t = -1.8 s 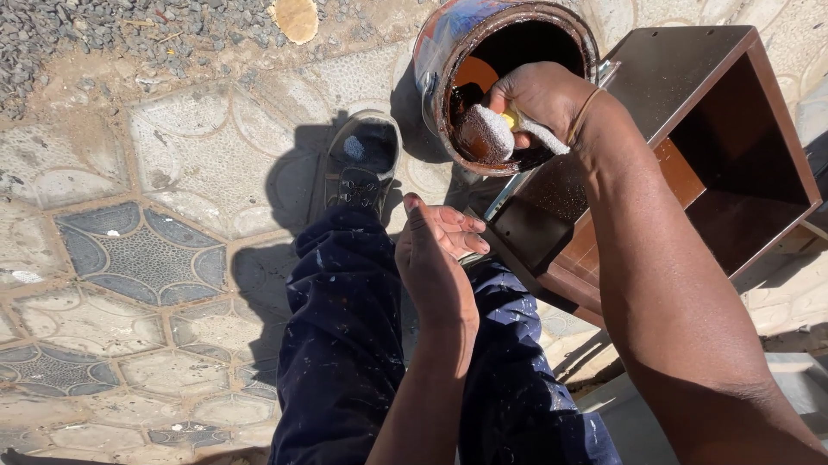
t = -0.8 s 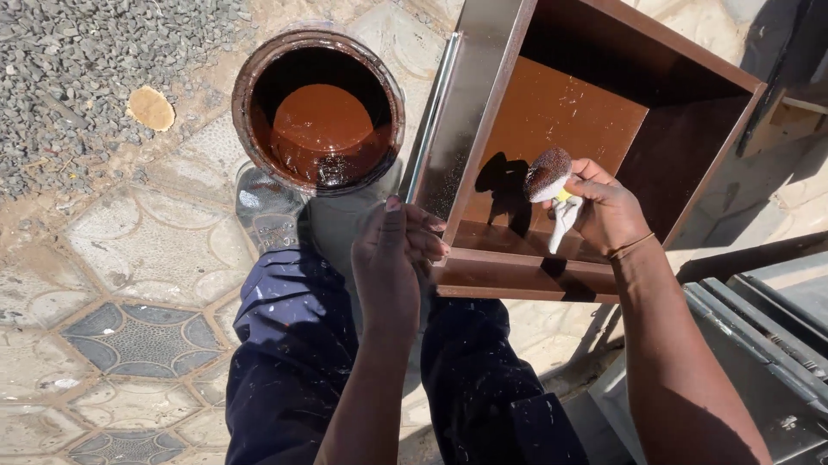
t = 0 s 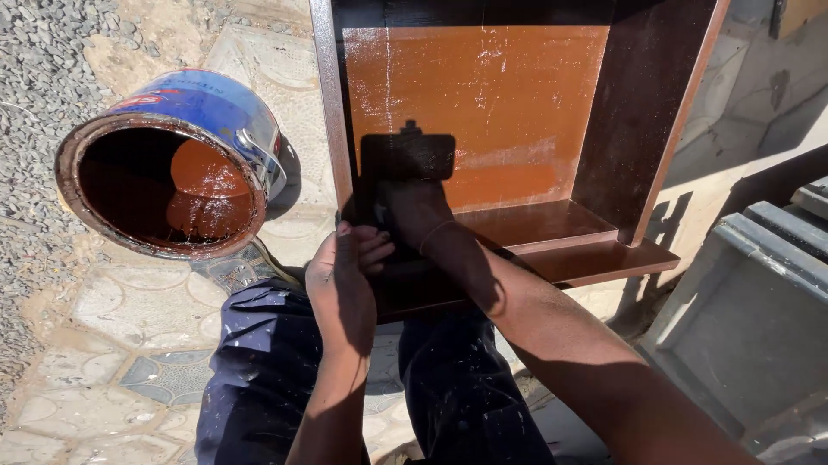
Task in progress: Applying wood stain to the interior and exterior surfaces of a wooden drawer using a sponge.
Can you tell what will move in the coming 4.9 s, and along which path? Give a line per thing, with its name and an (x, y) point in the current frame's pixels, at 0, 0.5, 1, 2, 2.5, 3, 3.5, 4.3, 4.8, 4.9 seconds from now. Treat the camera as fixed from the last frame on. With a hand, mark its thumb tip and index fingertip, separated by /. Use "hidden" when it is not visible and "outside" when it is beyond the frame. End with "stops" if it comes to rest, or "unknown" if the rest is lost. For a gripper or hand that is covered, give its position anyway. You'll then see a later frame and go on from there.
white cloth-wrapped sponge pad: (383, 209) (550, 182) (472, 164) (584, 127) (565, 148) (517, 192) (425, 203) (127, 199) (194, 135) (191, 136)
left hand: (344, 221)/(378, 232) (340, 215)/(377, 234) (335, 211)/(369, 238) (422, 206)/(441, 227) (472, 232)/(467, 250) (446, 228)/(459, 254) (258, 235)/(307, 251) (81, 330)/(109, 312) (61, 354)/(83, 332) (64, 353)/(85, 334)
right hand: (386, 205)/(389, 200) (557, 195)/(546, 183) (458, 181)/(457, 179) (585, 132)/(586, 132) (574, 145)/(573, 155) (527, 203)/(534, 205) (434, 200)/(431, 204) (140, 202)/(150, 203) (211, 138)/(193, 105) (209, 136)/(191, 107)

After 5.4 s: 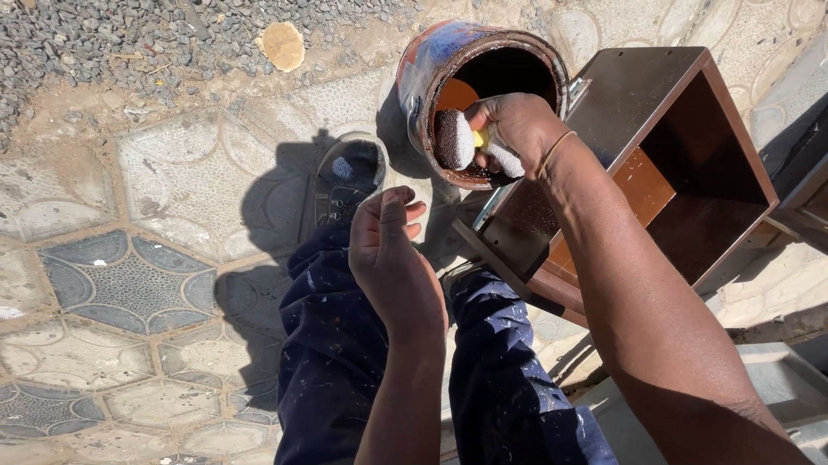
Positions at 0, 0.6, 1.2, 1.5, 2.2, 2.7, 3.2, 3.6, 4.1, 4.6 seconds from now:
white cloth-wrapped sponge pad: (455, 139) (478, 163) (566, 233) (523, 220) (524, 223) (566, 249) (551, 245) (521, 217) (557, 171) (520, 216)
left hand: (394, 197)/(414, 199) (399, 203)/(420, 198) (573, 242)/(563, 244) (571, 252)/(564, 240) (556, 248)/(556, 237) (562, 244)/(564, 239) (555, 246)/(557, 239) (568, 247)/(564, 237) (570, 246)/(571, 234) (557, 245)/(554, 235)
right hand: (488, 124)/(475, 124) (482, 140)/(475, 153) (571, 252)/(576, 242) (521, 228)/(519, 233) (525, 230)/(521, 232) (563, 264)/(565, 270) (550, 257)/(552, 259) (517, 230)/(516, 235) (551, 174)/(552, 165) (520, 231)/(520, 235)

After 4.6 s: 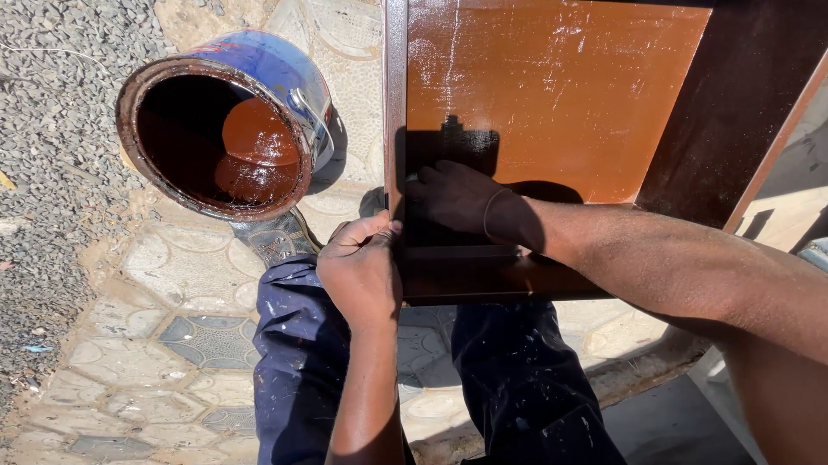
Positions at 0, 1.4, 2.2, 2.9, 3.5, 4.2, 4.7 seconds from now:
white cloth-wrapped sponge pad: (414, 183) (635, 181) (513, 253) (201, 123) (232, 110) (221, 170) (186, 185)
left hand: (401, 224)/(388, 215) (465, 211)/(429, 175) (260, 208)/(266, 201) (120, 279)/(136, 254) (113, 284)/(122, 261) (85, 293)/(101, 272) (19, 296)/(51, 279)
right hand: (424, 200)/(424, 204) (656, 172)/(646, 181) (484, 220)/(464, 229) (200, 127)/(203, 95) (232, 110)/(239, 82) (211, 147)/(208, 149) (191, 167)/(188, 175)

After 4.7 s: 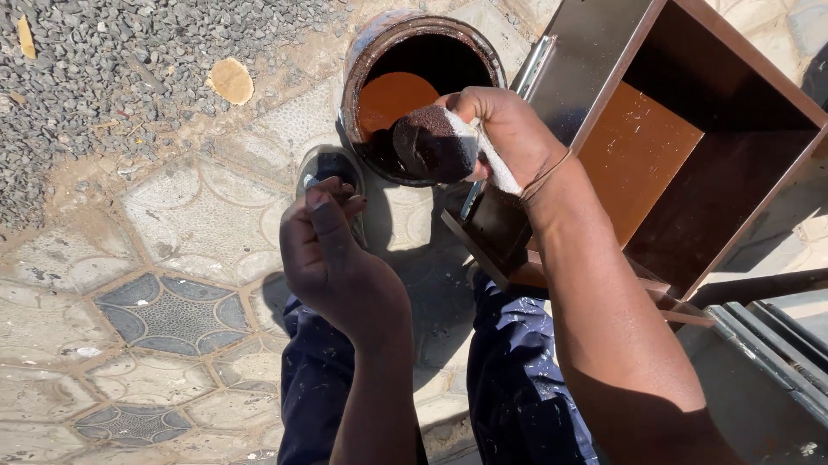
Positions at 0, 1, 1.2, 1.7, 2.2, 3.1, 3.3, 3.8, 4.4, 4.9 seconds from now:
white cloth-wrapped sponge pad: (436, 142) (623, 238) (614, 240) (638, 247) (649, 210) (605, 225) (597, 240) (621, 231) (622, 187) (676, 187)
left hand: (314, 199)/(338, 191) (619, 246)/(610, 278) (619, 246)/(607, 281) (609, 227)/(605, 260) (615, 225)/(616, 263) (616, 223)/(616, 253) (615, 224)/(619, 253) (616, 218)/(619, 250) (619, 221)/(622, 253) (577, 179)/(586, 222)
right hand: (456, 130)/(442, 134) (633, 246)/(624, 234) (625, 247)/(624, 243) (642, 254)/(631, 248) (660, 207)/(650, 213) (607, 218)/(601, 226) (606, 236)/(600, 240) (628, 226)/(630, 235) (637, 179)/(632, 184) (689, 182)/(686, 193)

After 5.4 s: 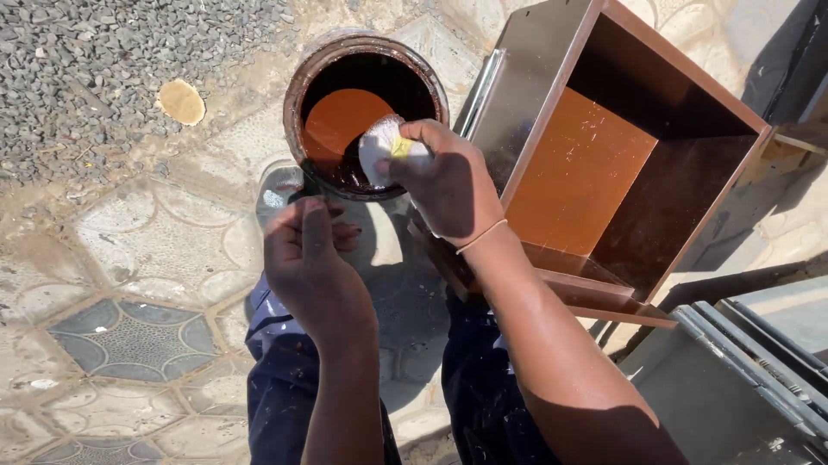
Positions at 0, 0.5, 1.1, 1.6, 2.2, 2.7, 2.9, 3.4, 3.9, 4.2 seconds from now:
white cloth-wrapped sponge pad: (386, 151) (354, 88) (341, 139) (350, 152) (381, 177) (743, 290) outside outside (741, 149) (633, 125)
blue can of wood stain: (366, 118) (366, 118) (366, 118) (366, 118) (374, 115) (539, 3) outside outside (767, 13) hidden
left hand: (313, 205)/(326, 213) (265, 230)/(279, 224) (246, 226)/(253, 212) (277, 174)/(259, 146) (351, 191)/(338, 171) (506, 203)/(483, 102) (785, 106)/outside outside outside (799, 23)/(756, 7)
right hand: (379, 166)/(398, 138) (359, 102)/(380, 71) (350, 131)/(346, 124) (358, 124)/(360, 129) (394, 163)/(400, 158) (800, 266)/(748, 238) outside outside (768, 168)/(719, 140) (647, 134)/(632, 121)

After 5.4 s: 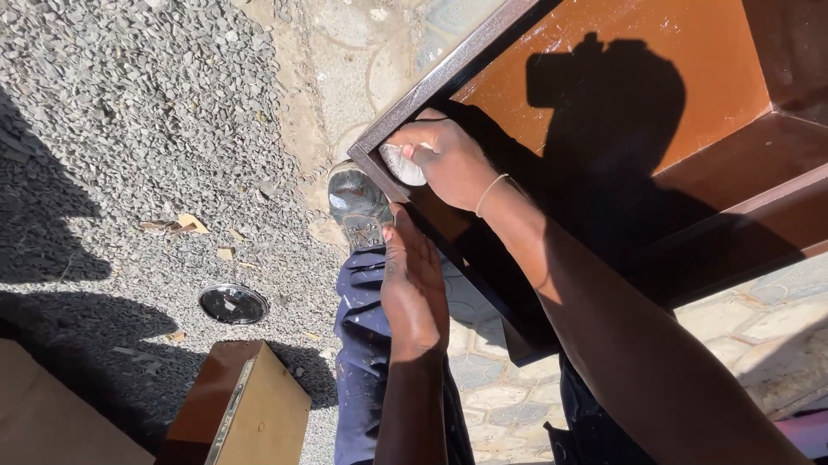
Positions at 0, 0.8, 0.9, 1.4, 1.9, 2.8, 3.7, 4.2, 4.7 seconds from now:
white cloth-wrapped sponge pad: (402, 163) (487, 230) (458, 198) (399, 173) (471, 216) (404, 162) (400, 236) (331, 142) (490, 348)
left hand: (388, 234)/(397, 203) (385, 225)/(393, 202) (384, 224)/(392, 200) (351, 238)/(390, 201) (360, 226)/(390, 201) (358, 235)/(398, 202) (225, 319)/(288, 261) (237, 366)/(286, 298) (250, 400)/(277, 336)
right hand: (406, 145)/(386, 147) (492, 212)/(488, 227) (469, 188)/(464, 199) (404, 157)/(385, 160) (469, 200)/(465, 202) (409, 141)/(398, 147) (413, 245)/(389, 240) (361, 141)/(356, 146) (503, 351)/(495, 356)

